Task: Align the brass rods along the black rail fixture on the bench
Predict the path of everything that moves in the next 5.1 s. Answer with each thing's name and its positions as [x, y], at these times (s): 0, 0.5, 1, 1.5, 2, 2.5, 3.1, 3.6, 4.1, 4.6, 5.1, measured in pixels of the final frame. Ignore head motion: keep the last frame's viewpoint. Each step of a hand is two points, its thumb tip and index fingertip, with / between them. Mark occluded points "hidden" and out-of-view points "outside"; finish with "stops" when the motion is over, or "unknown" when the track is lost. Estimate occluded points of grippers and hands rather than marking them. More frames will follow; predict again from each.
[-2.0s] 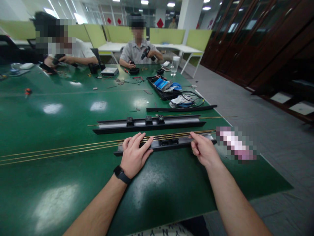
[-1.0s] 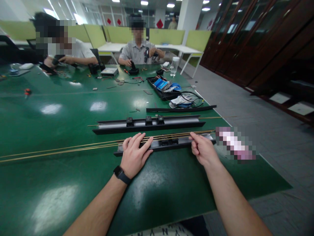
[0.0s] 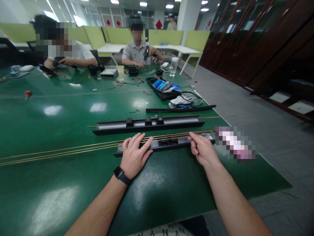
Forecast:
left hand: [150, 150]/[152, 138] [158, 152]/[161, 140] [159, 151]/[164, 140] [159, 150]/[164, 142] [160, 151]/[164, 142] [159, 151]/[162, 139] [159, 152]/[162, 140] unknown

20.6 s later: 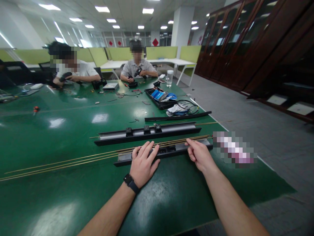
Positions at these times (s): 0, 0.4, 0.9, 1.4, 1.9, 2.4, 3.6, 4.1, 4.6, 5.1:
left hand: [158, 159]/[159, 146] [158, 159]/[159, 146] [158, 160]/[159, 146] [158, 159]/[159, 146] [158, 160]/[159, 147] [158, 160]/[160, 147] [158, 160]/[160, 147] [173, 176]/[179, 167] [182, 190]/[172, 184] [182, 186]/[172, 179]

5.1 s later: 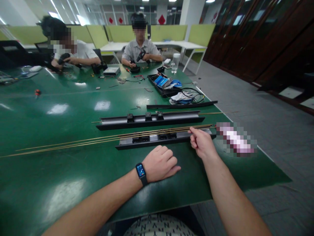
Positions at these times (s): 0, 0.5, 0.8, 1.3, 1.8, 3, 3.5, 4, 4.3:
left hand: [180, 169]/[171, 164] [164, 147]/[165, 138] [160, 145]/[161, 134] stops

